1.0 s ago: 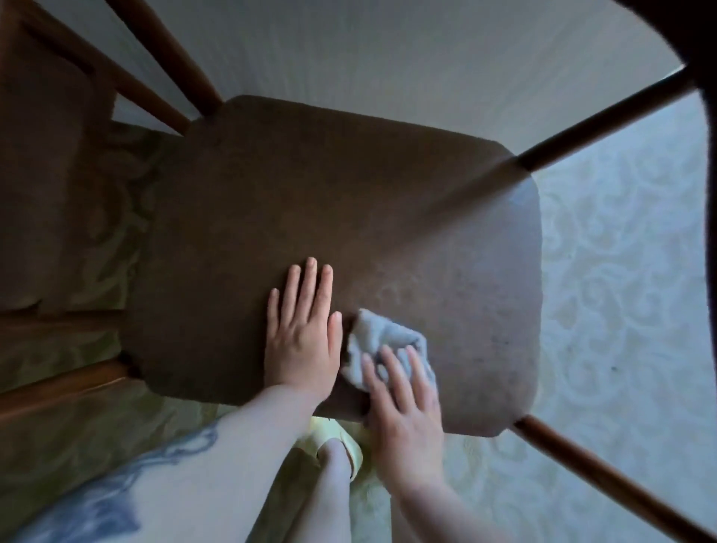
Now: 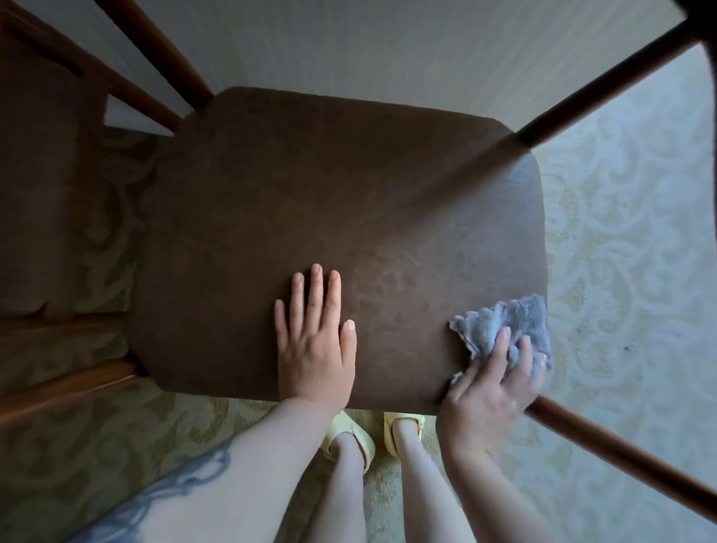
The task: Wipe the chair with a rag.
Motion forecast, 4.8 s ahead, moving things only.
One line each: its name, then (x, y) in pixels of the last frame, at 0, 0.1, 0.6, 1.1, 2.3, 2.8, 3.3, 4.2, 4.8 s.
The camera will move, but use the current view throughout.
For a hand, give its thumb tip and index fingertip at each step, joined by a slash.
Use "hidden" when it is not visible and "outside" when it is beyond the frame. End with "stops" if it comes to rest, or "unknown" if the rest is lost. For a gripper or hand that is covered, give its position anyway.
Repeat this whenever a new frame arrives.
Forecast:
gray cleaning rag: (504, 334) (520, 288) (477, 120) (397, 227) hidden hidden hidden hidden hidden
left hand: (345, 320)/(329, 275) (356, 317)/(347, 270) (293, 264)/(271, 223) (304, 275)/(285, 234) unknown
right hand: (476, 358)/(502, 331) (500, 298)/(535, 282) (461, 158)/(483, 114) (392, 276)/(389, 245) unknown

